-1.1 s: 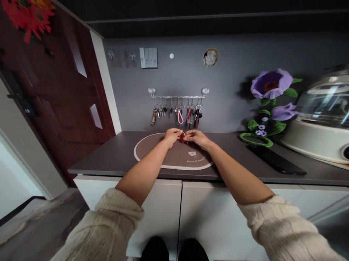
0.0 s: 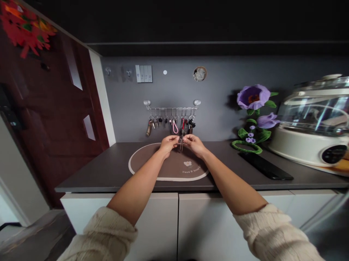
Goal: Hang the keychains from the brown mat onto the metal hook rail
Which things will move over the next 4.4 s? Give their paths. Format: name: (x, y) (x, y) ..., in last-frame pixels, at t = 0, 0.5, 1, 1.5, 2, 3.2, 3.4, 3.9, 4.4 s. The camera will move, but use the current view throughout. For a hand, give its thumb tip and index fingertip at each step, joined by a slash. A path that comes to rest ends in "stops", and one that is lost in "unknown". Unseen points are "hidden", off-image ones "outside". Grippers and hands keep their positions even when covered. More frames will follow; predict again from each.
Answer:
keychain with red tag: (181, 143) (192, 137) (198, 120) (197, 121) (196, 123) (197, 122) (197, 122) (196, 122) (193, 120)
keychain with long bronze fob: (149, 128) (149, 128) (149, 128) (149, 128) (149, 128) (149, 128) (149, 128) (151, 122) (156, 121)
left hand: (180, 138)/(180, 137) (178, 142)/(180, 144) (180, 143)/(181, 145) (179, 143)/(181, 145) (179, 142)/(180, 144) (165, 172)/(153, 138) (158, 148)/(147, 127) (159, 122)/(151, 119) (167, 118)/(160, 118)
right hand: (183, 138)/(184, 139) (192, 130)/(193, 132) (199, 117)/(198, 116) (196, 118)/(196, 116) (197, 121)/(197, 121) (187, 168)/(198, 137) (190, 147)/(198, 126) (188, 122)/(197, 120) (180, 118)/(189, 119)

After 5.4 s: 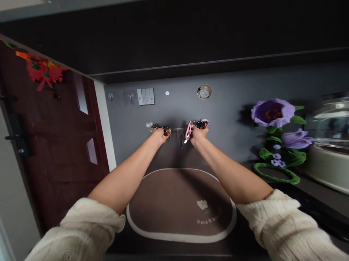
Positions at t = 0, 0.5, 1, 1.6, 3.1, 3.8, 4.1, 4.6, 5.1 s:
keychain with red tag: (206, 124) (202, 156) (199, 176) (196, 181) stops
keychain with long bronze fob: (155, 128) (156, 164) (149, 186) (146, 186) stops
ring of silver keys: (161, 129) (161, 166) (158, 180) stops
black-headed key: (166, 130) (164, 167) (164, 181) stops
black-headed key: (168, 133) (166, 170) (164, 185) stops
keychain with pink loop strap: (189, 131) (191, 169) (183, 186) stops
keychain with red strap: (195, 126) (195, 164) (195, 182) (191, 182) stops
keychain with black fob: (200, 125) (197, 159) (199, 179) (198, 193) stops
left hand: (164, 129)/(164, 125) (165, 164)/(166, 160) (162, 176)/(160, 178) (153, 183)/(156, 181) (138, 155)/(140, 172) (150, 164)/(151, 163) (150, 169)/(153, 166) (152, 170)/(154, 168) (154, 164)/(155, 162)
right hand: (193, 125)/(200, 123) (189, 159)/(194, 158) (195, 177)/(200, 172) (181, 142)/(182, 145) (183, 152)/(185, 170) (158, 161)/(160, 164) (161, 171)/(161, 172) (159, 173)/(159, 173) (156, 165)/(156, 165)

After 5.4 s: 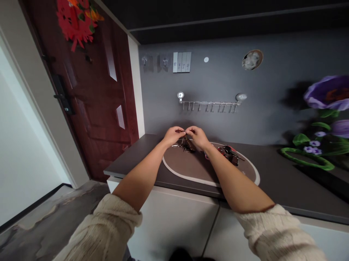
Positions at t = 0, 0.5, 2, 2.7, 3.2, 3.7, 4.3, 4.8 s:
keychain with long bronze fob: (184, 141) (184, 138) (187, 137) (186, 129) (185, 119) (184, 123) stops
left hand: (186, 133)/(185, 131) (182, 132)/(185, 129) (184, 128)/(183, 129) (180, 123)/(181, 123) (172, 127)/(175, 129) (170, 128)/(174, 129) (171, 130)/(175, 131) (180, 140)/(180, 140)
right hand: (186, 131)/(186, 132) (187, 128)/(186, 130) (189, 127)/(187, 127) (188, 122)/(188, 123) (186, 110)/(187, 110) (186, 114)/(185, 114) (186, 118)/(186, 119) (188, 139)/(186, 139)

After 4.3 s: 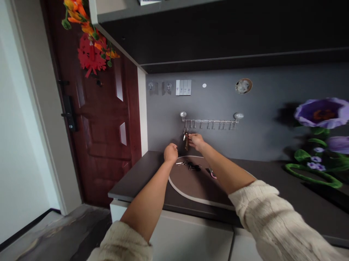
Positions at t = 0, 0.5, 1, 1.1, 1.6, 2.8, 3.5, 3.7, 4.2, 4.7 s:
ring of silver keys: (185, 164) (185, 164) (188, 164) (187, 163) (188, 162) (187, 154) (192, 151) (195, 148) (193, 134) (190, 134)
left hand: (174, 148)/(178, 148) (183, 157)/(184, 158) (186, 161)/(184, 162) (187, 161)/(185, 161) (186, 156)/(186, 157) (186, 148)/(186, 146) (190, 148)/(190, 146) (186, 147)/(188, 148) (184, 150)/(185, 155) (184, 151)/(185, 155)
right hand: (189, 135)/(188, 136) (191, 156)/(190, 157) (191, 162)/(189, 163) (191, 162)/(189, 163) (192, 162)/(190, 164) (189, 150)/(188, 150) (194, 148)/(194, 149) (196, 145)/(196, 146) (196, 131)/(195, 130) (193, 130)/(192, 129)

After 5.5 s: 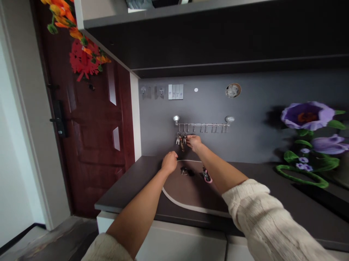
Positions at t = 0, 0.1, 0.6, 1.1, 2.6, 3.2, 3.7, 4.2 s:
black-headed key: (184, 171) (184, 171) (184, 171) (184, 170) (184, 161) (186, 161) (189, 159) (190, 151)
left hand: (174, 158)/(177, 157) (174, 157)/(178, 157) (178, 159)/(179, 158) (184, 169)/(185, 167) (183, 158)/(183, 156) (186, 160)/(185, 158) (187, 160)/(187, 157) (184, 159)/(185, 162)
right hand: (187, 137)/(186, 137) (187, 138)/(187, 137) (189, 152)/(188, 151) (189, 167)/(187, 166) (187, 158)/(185, 158) (189, 157)/(187, 158) (191, 155)/(190, 156) (193, 146)/(192, 147)

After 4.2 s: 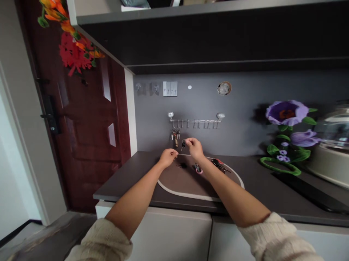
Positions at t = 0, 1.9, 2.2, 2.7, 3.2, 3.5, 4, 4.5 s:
black-headed key: (183, 145) (181, 132) stops
black-headed key: (183, 165) (184, 164) (183, 164) (185, 160) (185, 150) (187, 150) (186, 150) (187, 154)
left hand: (178, 153)/(179, 155) (183, 165)/(183, 163) (182, 167)/(183, 165) (183, 160)/(182, 162) (183, 149)/(182, 152) (184, 150)/(184, 152) stops
right hand: (186, 140)/(185, 141) (188, 135)/(185, 134) (190, 146)/(188, 146) (190, 155)/(187, 155) (189, 152)/(187, 151) stops

